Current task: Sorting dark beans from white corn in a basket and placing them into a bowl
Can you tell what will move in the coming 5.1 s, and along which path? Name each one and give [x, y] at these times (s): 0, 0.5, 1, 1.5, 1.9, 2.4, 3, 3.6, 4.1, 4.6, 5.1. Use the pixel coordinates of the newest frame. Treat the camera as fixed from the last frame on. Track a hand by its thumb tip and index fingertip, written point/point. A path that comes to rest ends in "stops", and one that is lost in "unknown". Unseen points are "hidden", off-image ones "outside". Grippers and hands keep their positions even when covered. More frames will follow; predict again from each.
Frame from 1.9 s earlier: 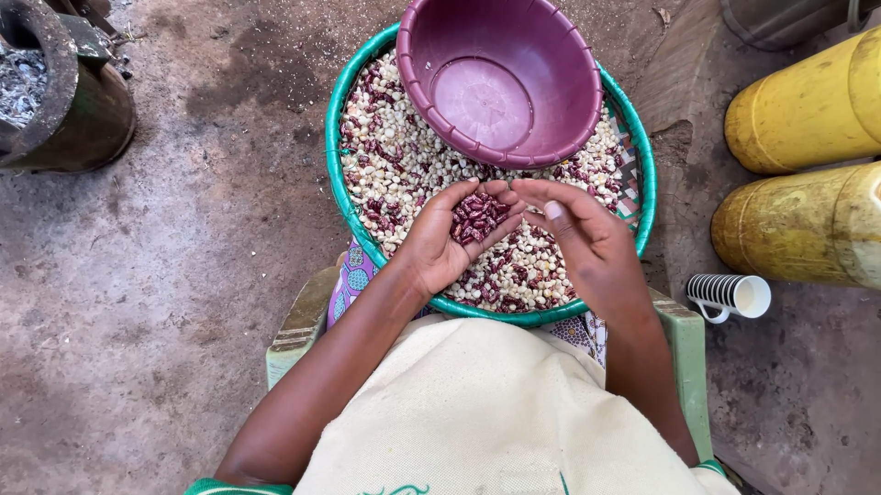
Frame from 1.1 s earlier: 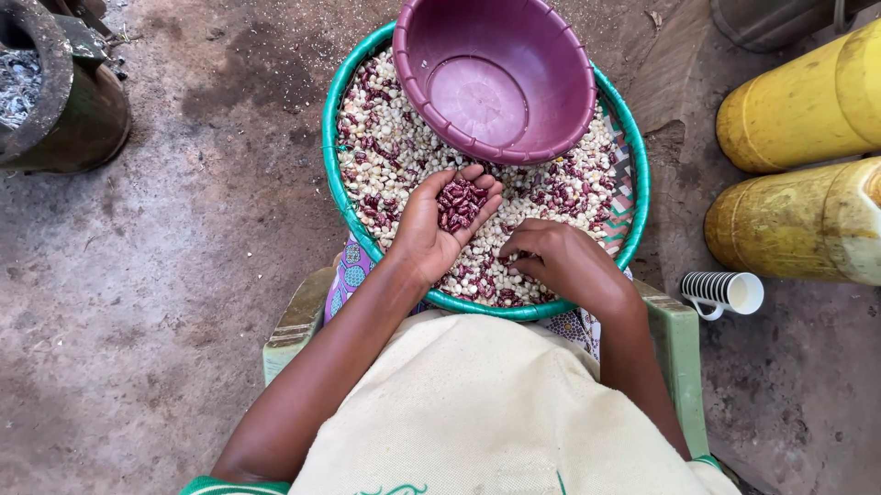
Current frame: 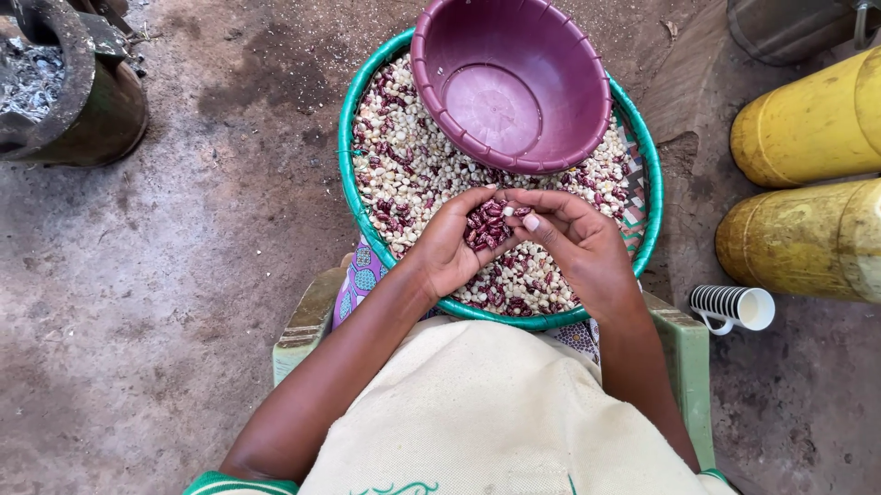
handful of dark red beans: [487, 226] [487, 222] [490, 231] [489, 229] [463, 197] [504, 240] [490, 240] [486, 115] [502, 71] stops
left hand: [486, 191]/[514, 192] [486, 185]/[504, 188] [492, 193]/[511, 198] [493, 198]/[513, 199] [450, 170]/[479, 162] [501, 233]/[576, 201] [482, 260]/[495, 143] [389, 178]/[405, 130] [401, 172]/[426, 134] [404, 177]/[435, 136] [398, 175]/[437, 140]
right hand: [524, 218]/[515, 194] [525, 212]/[511, 193] [510, 202]/[501, 193] [524, 206]/[508, 199] [540, 202]/[524, 174] [519, 190]/[488, 180] [513, 203]/[496, 188] [535, 55]/[513, 51] [593, 180]/[597, 158] [495, 254]/[463, 226] [516, 260]/[523, 230]

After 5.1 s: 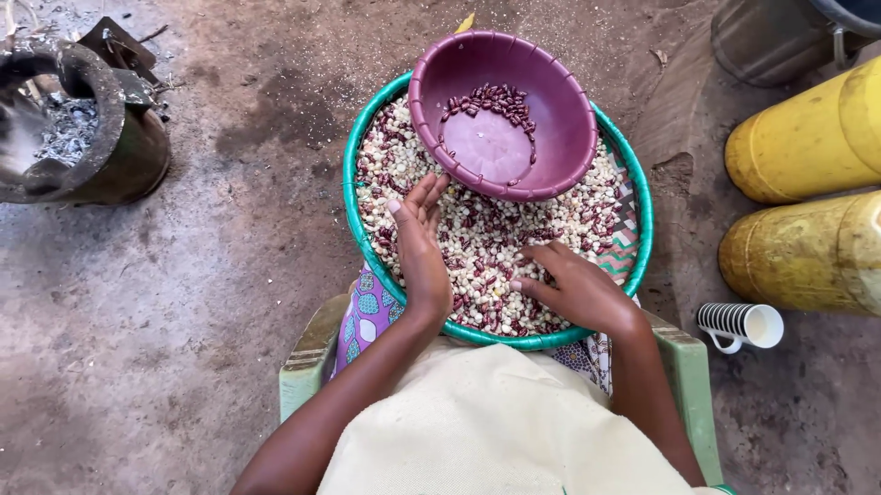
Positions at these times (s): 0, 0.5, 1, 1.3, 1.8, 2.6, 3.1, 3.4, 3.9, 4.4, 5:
left hand: [394, 204]/[432, 171] [436, 202]/[474, 198] [433, 201]/[479, 201] [437, 200]/[481, 201] [477, 192]/[513, 199] [438, 199]/[471, 194] [430, 198]/[458, 191] [431, 197]/[462, 188] [429, 199]/[460, 187] [444, 200]/[475, 190] [428, 200]/[452, 187]
right hand: [512, 280]/[519, 252] [501, 273]/[486, 256] [490, 277]/[484, 266] [495, 274]/[491, 260] [525, 225]/[518, 209] [497, 275]/[488, 260] [495, 271]/[489, 263] [511, 254]/[499, 246] [481, 258]/[473, 249] [480, 254]/[473, 227] [483, 259]/[475, 243]

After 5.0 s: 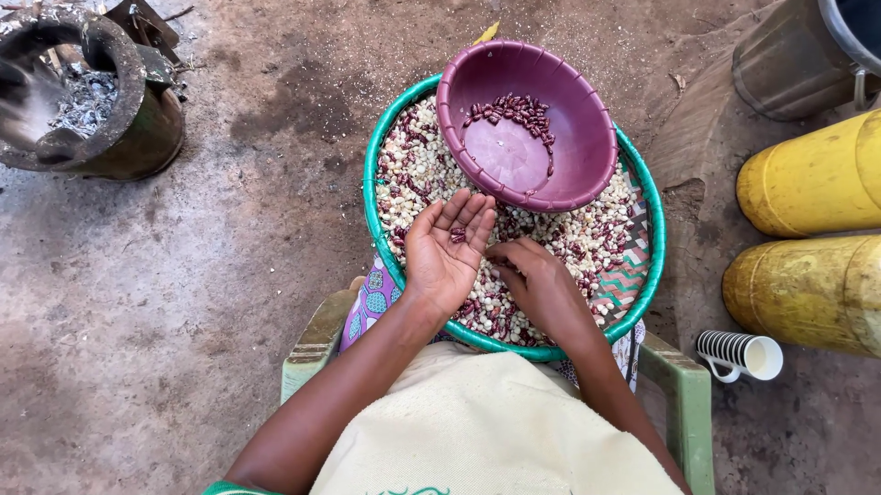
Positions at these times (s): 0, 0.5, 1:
left hand: [442, 203]/[467, 192] [446, 200]/[475, 189] [432, 196]/[446, 199]
right hand: [493, 267]/[486, 250] [523, 242]/[510, 230] [478, 270]/[477, 239]

